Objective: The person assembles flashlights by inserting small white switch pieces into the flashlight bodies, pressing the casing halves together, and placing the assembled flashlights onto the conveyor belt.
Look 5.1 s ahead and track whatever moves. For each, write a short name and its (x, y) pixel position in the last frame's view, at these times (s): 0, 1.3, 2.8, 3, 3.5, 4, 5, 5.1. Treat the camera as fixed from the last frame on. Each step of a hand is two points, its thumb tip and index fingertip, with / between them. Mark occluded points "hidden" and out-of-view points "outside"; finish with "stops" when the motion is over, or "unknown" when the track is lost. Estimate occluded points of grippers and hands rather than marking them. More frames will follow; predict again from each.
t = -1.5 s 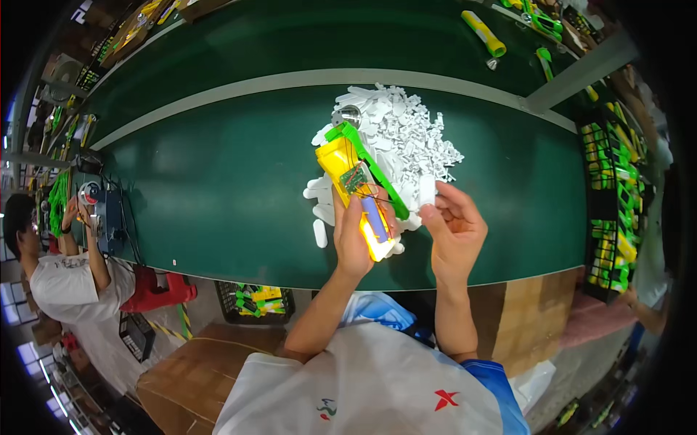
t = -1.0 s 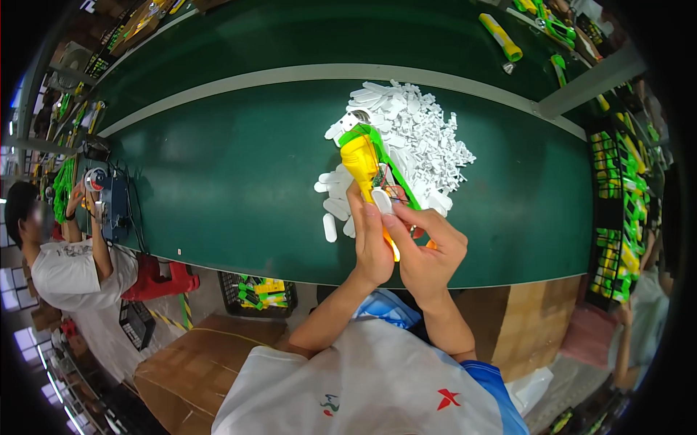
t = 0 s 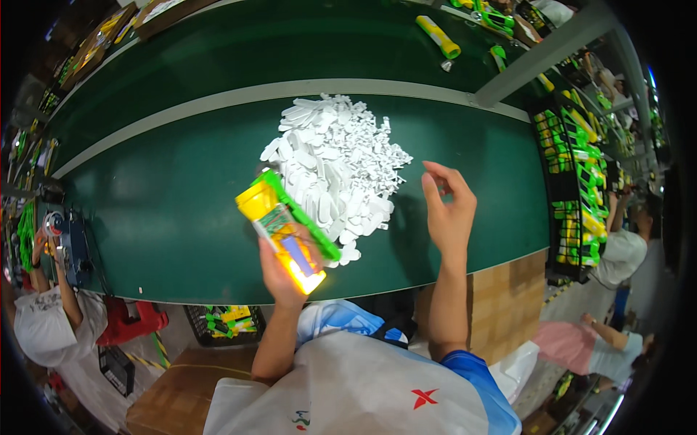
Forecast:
yellow and green flashlight: (283, 232) (265, 231) (290, 235) (301, 226) (303, 217) (308, 215) (298, 207) (299, 208)
white oval plastic piece: (262, 232) (244, 229) (271, 234) (286, 225) (288, 222) (288, 215) (294, 216) (294, 218)
left hand: (257, 236)/(297, 232) (238, 234)/(278, 218) (259, 239)/(304, 227) (277, 229)/(309, 215) (279, 229)/(286, 198) (281, 220)/(294, 197) (287, 226)/(276, 197) (287, 227)/(278, 198)
right hand: (428, 179)/(429, 165) (331, 262)/(334, 255) (355, 232)/(352, 207) (327, 236)/(325, 211) (330, 229)/(329, 212) (337, 221)/(334, 205) (329, 236)/(325, 205) (332, 234)/(327, 204)

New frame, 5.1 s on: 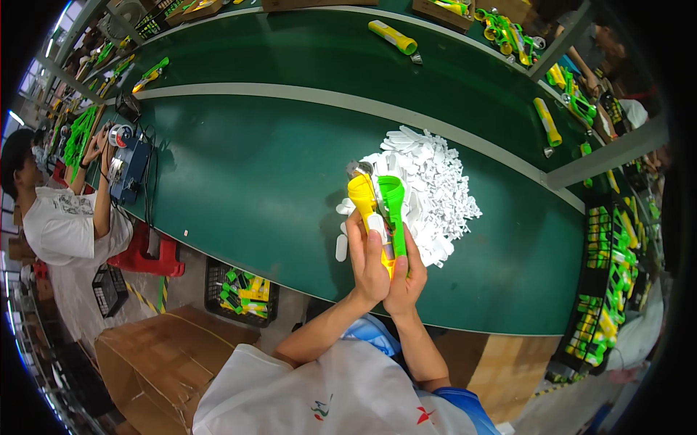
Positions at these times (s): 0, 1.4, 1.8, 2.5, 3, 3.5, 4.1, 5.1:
yellow and green flashlight: (381, 220) (372, 223) (383, 227) (390, 235) (389, 231) (394, 240) (389, 247) (364, 244)
white oval plastic piece: (376, 226) (363, 231) (380, 233) (384, 237) (387, 240) hidden hidden (367, 240)
left hand: (368, 231)/(366, 204) (374, 227)/(358, 198) (388, 228)/(377, 192) (412, 234)/(385, 192) (396, 209)/(379, 180) (415, 231)/(394, 191) (411, 238)/(392, 197) (344, 209)/(339, 196)
right hand: (401, 252)/(404, 226) (387, 255)/(394, 224) (401, 257)/(402, 225) (403, 266)/(406, 234) (399, 257)/(408, 233) (399, 274)/(401, 253) (396, 282)/(400, 252) (379, 280)/(391, 256)

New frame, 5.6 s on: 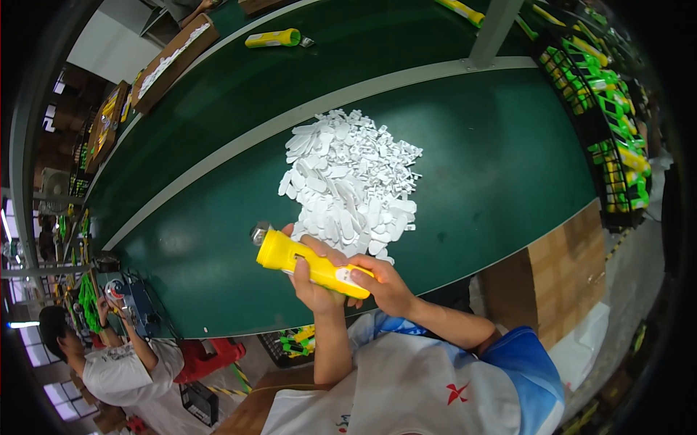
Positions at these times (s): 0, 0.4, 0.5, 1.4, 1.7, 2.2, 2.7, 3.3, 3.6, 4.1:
yellow and green flashlight: (314, 266) (320, 267) (319, 266) (208, 188) (290, 146) (306, 153) (305, 148) (316, 152) (320, 149) (310, 146)
white oval plastic piece: hidden hidden hidden (273, 171) (291, 160) (311, 164) (303, 159) (313, 164) (317, 159) hidden
small white switch piece: hidden hidden hidden hidden (341, 138) (342, 142) (329, 129) (347, 139) (347, 133) (334, 124)
left hand: (298, 260)/(287, 226) (303, 258)/(298, 231) (302, 256)/(300, 231) (277, 137)/(303, 94) (246, 109)/(326, 83) (271, 114)/(352, 96) (265, 107)/(328, 93) (293, 98)/(339, 93) (291, 91)/(348, 99) (276, 90)/(335, 90)
right hand: (350, 272)/(340, 272) (377, 263)/(373, 256) (412, 235)/(413, 226) (337, 165)/(323, 150) (341, 144)/(336, 123) (346, 151)/(341, 129) (334, 131)/(329, 113) (354, 142)/(351, 124) (349, 133)/(349, 109) (330, 128)/(314, 58)

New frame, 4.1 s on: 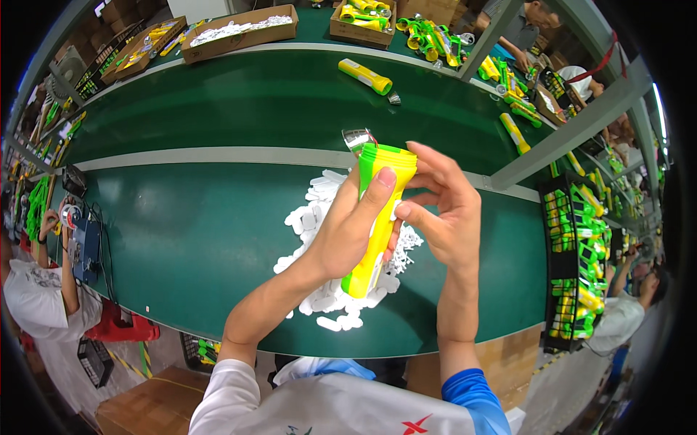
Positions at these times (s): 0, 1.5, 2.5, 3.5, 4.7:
yellow and green flashlight: (376, 221) (383, 240) (450, 126) stops
left hand: (383, 164)/(409, 181) (349, 181)/(407, 217) (345, 159)/(339, 150) (340, 176)/(334, 139) (339, 176)/(332, 139)
right hand: (392, 211)/(409, 146) (388, 222)/(381, 144) (447, 130)/(459, 134) (379, 95)/(387, 84) (386, 93)/(397, 88)

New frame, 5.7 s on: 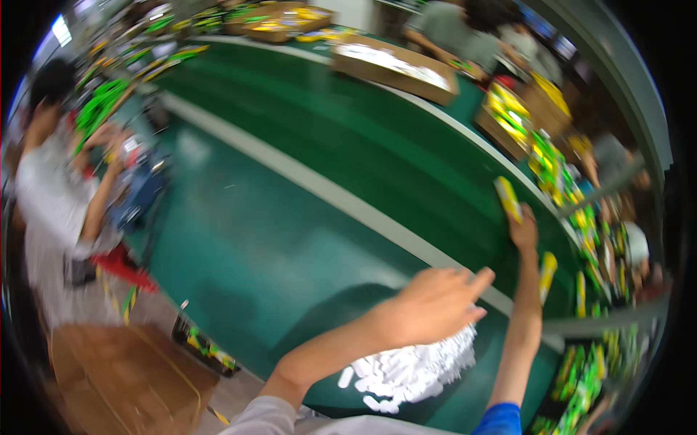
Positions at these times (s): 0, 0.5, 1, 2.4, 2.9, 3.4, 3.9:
yellow and green flashlight: (510, 202) (545, 223) stops
left hand: (486, 313)/(492, 273) (491, 303)/(494, 263) (511, 324)/(507, 298) (466, 261)/(463, 216) (269, 153)/(246, 142) (277, 150)/(260, 139) (280, 152)/(263, 141)
right hand: (526, 216)/(532, 212) (521, 236)/(526, 228) (337, 377)/(334, 363) (253, 393)/(254, 384) (262, 392)/(259, 376) (253, 382)/(254, 377) (257, 381)/(257, 356)

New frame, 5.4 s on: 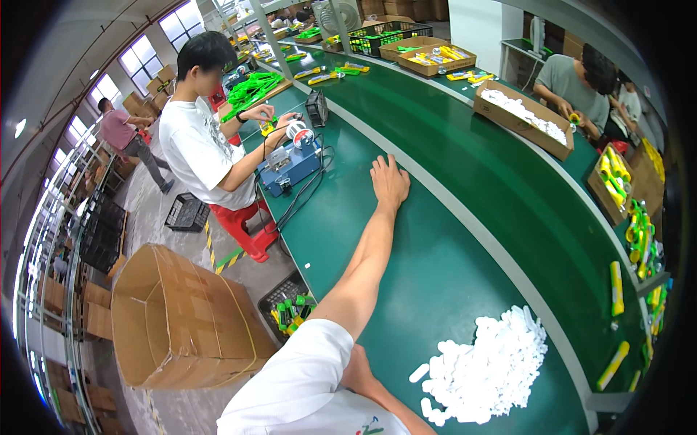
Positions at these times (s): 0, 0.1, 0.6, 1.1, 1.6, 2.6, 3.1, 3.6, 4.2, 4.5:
right hand: (326, 353)/(330, 349) (327, 354)/(329, 349) (327, 350)/(336, 335) (326, 350)/(336, 339) (327, 351)/(331, 343) unknown

